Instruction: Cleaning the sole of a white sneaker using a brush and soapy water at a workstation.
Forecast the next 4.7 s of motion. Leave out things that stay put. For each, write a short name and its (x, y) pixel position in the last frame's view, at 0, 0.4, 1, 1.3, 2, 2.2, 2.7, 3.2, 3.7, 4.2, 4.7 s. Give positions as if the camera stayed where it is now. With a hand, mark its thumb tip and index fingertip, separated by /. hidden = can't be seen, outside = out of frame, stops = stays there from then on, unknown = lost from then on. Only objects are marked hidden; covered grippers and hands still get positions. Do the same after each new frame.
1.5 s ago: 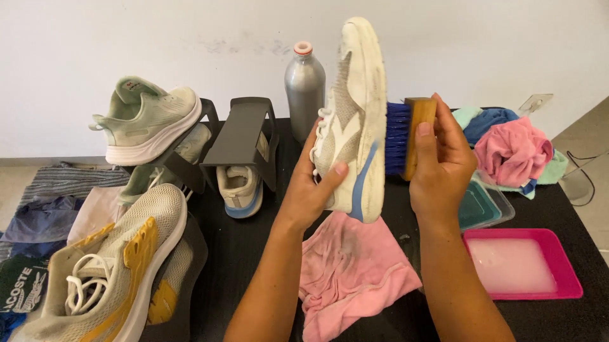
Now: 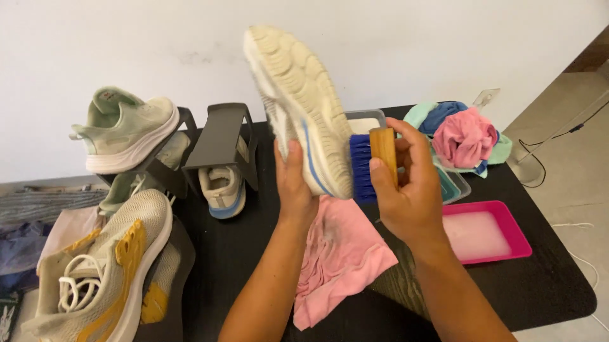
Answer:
white sneaker with blue stripe: (303, 114) (293, 115) (325, 123) (341, 139) (337, 156) (314, 164) (250, 183) (264, 191) (270, 186) (275, 186) (283, 182)
wooden brush with blue bristles: (373, 163) (367, 159) (330, 168) (341, 183) (351, 195) (350, 222) (449, 163) (437, 173) (445, 159) (444, 159) (423, 169)
left hand: (293, 141)/(294, 120) (279, 146)/(292, 120) (303, 133)/(320, 134) (319, 143)/(330, 142) (317, 158)/(328, 161) (296, 163)/(314, 166) (250, 204)/(271, 187) (252, 216)/(269, 197) (249, 203)/(268, 181) (255, 206)/(271, 185) (264, 205)/(284, 186)
right hand: (378, 160)/(393, 123) (374, 154)/(385, 118) (320, 180)/(318, 154) (336, 194)/(332, 172) (343, 212)/(337, 195) (349, 234)/(335, 224) (447, 176)/(461, 130) (433, 177)/(445, 156) (441, 163)/(456, 140) (437, 168)/(452, 148) (429, 162)/(439, 145)

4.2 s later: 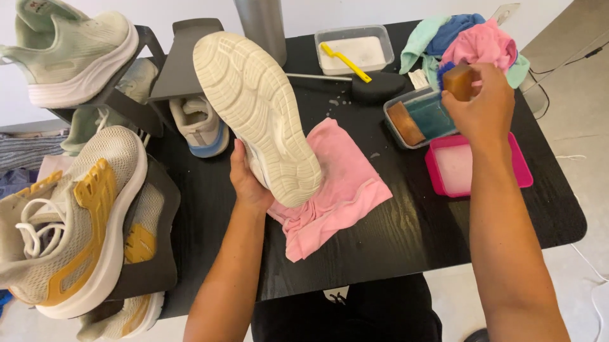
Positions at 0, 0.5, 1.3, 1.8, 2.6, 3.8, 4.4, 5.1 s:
white sneaker with blue stripe: (259, 119) (269, 115) (287, 115) (292, 122) (288, 120) (280, 120) (299, 126) (285, 119)
wooden brush with blue bristles: (456, 84) (431, 95) (332, 117) (335, 125) (341, 123) (331, 169) (335, 137) (321, 167)
left hand: (236, 141)/(255, 117) (248, 141)/(270, 120) (287, 150)/(272, 123) (289, 152)/(277, 127) (286, 149)/(270, 125) (283, 149)/(270, 126) (301, 161)/(287, 130) (278, 145)/(273, 123)
right hand: (446, 95)/(467, 69) (439, 86)/(453, 64) (336, 110)/(348, 76) (337, 127)/(347, 88) (346, 114)/(359, 82) (335, 170)/(342, 135) (339, 135)/(345, 93) (319, 170)/(322, 127)

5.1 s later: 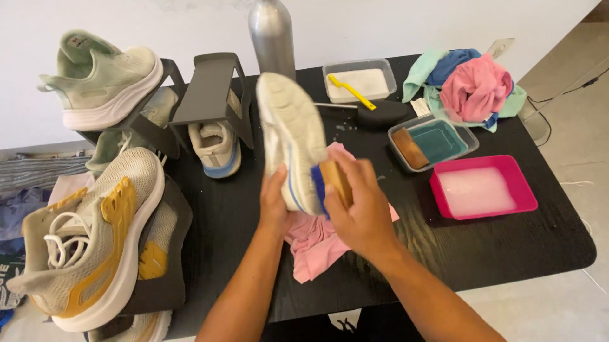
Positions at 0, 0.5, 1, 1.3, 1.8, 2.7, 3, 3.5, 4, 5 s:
white sneaker with blue stripe: (295, 143) (285, 141) (271, 140) (306, 186) (301, 219) (318, 208) (318, 207) (308, 196) (297, 197) (298, 200)
wooden brush with blue bristles: (330, 186) (335, 192) (399, 169) (362, 185) (326, 186) (349, 222) (342, 195) (332, 188) (314, 167) (320, 165)
left hand: (288, 166)/(284, 146) (269, 162)/(285, 146) (291, 193)/(266, 144) (302, 228)/(289, 182) (264, 183)/(294, 158) (289, 172)/(319, 157) (290, 164)/(324, 153) (285, 144)/(322, 144) (279, 143)/(311, 148) (289, 146)/(314, 154)
right hand: (328, 189)/(331, 149) (330, 201)/(327, 173) (405, 164)/(418, 126) (369, 184)/(385, 146) (331, 184)/(339, 136) (348, 221)/(354, 182) (340, 198)/(350, 164) (325, 193)/(332, 162) (309, 171)/(305, 140) (308, 181)/(301, 166)

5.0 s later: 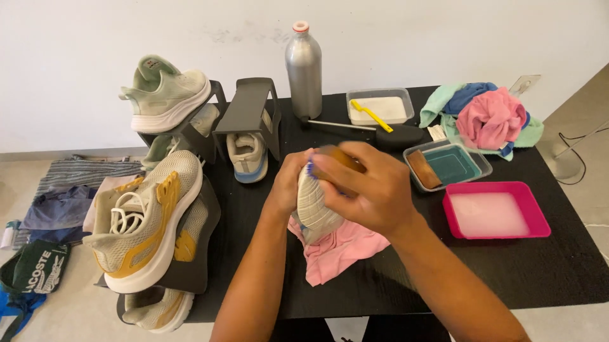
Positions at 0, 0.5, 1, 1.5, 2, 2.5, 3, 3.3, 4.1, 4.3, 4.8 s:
white sneaker with blue stripe: (314, 201) (315, 195) (314, 195) (312, 194) (310, 193) (308, 192) (308, 190) (312, 192) (315, 191) (316, 198) (321, 196)
wooden brush with blue bristles: (333, 163) (345, 169) (351, 184) (353, 195) (350, 192) (337, 184) (335, 178) (334, 165) (335, 212) (331, 184) (339, 185)
left hand: (310, 154)/(331, 162) (305, 148)/(331, 156) (299, 145)/(332, 155) (299, 143)/(332, 154) (291, 146)/(322, 152) (291, 146)/(323, 152) (294, 141)/(324, 149) (298, 141)/(328, 148) (293, 145)/(324, 146) (302, 146)/(332, 151) (307, 145)/(337, 149)
right hand: (323, 177)/(317, 162) (336, 180)/(337, 167) (346, 193)/(351, 182) (346, 202)/(350, 192) (345, 200)/(350, 193) (331, 195)/(332, 188) (327, 188)/(331, 178) (326, 175)/(329, 163) (331, 213)/(342, 189) (326, 182)/(338, 153) (335, 182)/(345, 155)

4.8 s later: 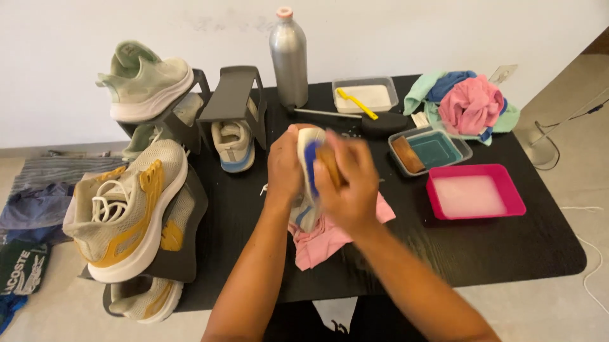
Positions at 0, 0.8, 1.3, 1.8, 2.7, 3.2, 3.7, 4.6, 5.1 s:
white sneaker with blue stripe: (305, 179) (303, 176) (302, 175) (304, 173) (286, 177) (286, 176) (290, 181) (292, 184) (294, 185)
wooden brush with blue bristles: (323, 166) (320, 167) (326, 162) (323, 174) (317, 207) (315, 210) (315, 219) (316, 189) (319, 170)
left hand: (291, 129)/(320, 133) (288, 123)/(316, 129) (287, 124)/(319, 131) (289, 126)/(319, 133) (252, 136)/(278, 132) (263, 142)/(255, 124) (257, 141)/(286, 138) (266, 141)/(299, 139) (262, 142)/(293, 140)
right hand: (319, 164)/(328, 136) (316, 168)/(327, 142) (313, 165)/(343, 135) (315, 181)/(329, 162) (309, 213)/(324, 203) (302, 218)/(325, 208) (300, 227)/(325, 217) (301, 197)/(325, 182) (299, 179)/(326, 162)

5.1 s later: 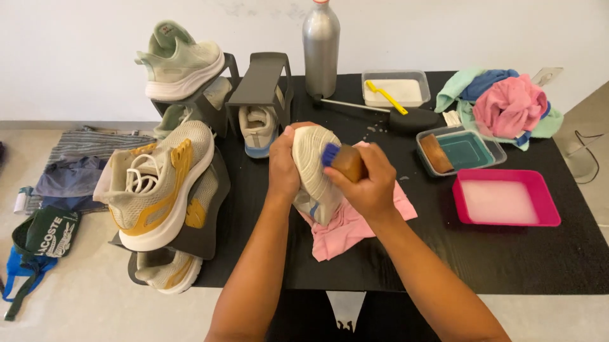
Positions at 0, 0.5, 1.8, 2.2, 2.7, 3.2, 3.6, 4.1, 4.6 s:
white sneaker with blue stripe: (316, 173) (318, 174) (326, 177) (321, 179) (323, 180) (327, 180) (331, 182) (336, 182) (354, 175)
wooden brush with blue bristles: (343, 161) (351, 157) (354, 144) (358, 163) (361, 158) (360, 153) (342, 139) (361, 138) (389, 142)
left hand: (288, 127)/(319, 128) (292, 129)/(325, 130) (304, 134)/(336, 138) (296, 140)/(330, 139) (300, 144)/(333, 143) (302, 144)/(335, 142) (309, 141)/(337, 146) (318, 140)/(349, 139) (374, 177)/(358, 133)
right hand: (322, 167)/(351, 153) (333, 165)/(359, 147) (337, 152)/(362, 136) (347, 172)/(366, 159) (346, 167)/(369, 149) (343, 164)/(363, 138) (323, 151)/(341, 126) (347, 141)/(364, 129) (397, 128)/(397, 101)

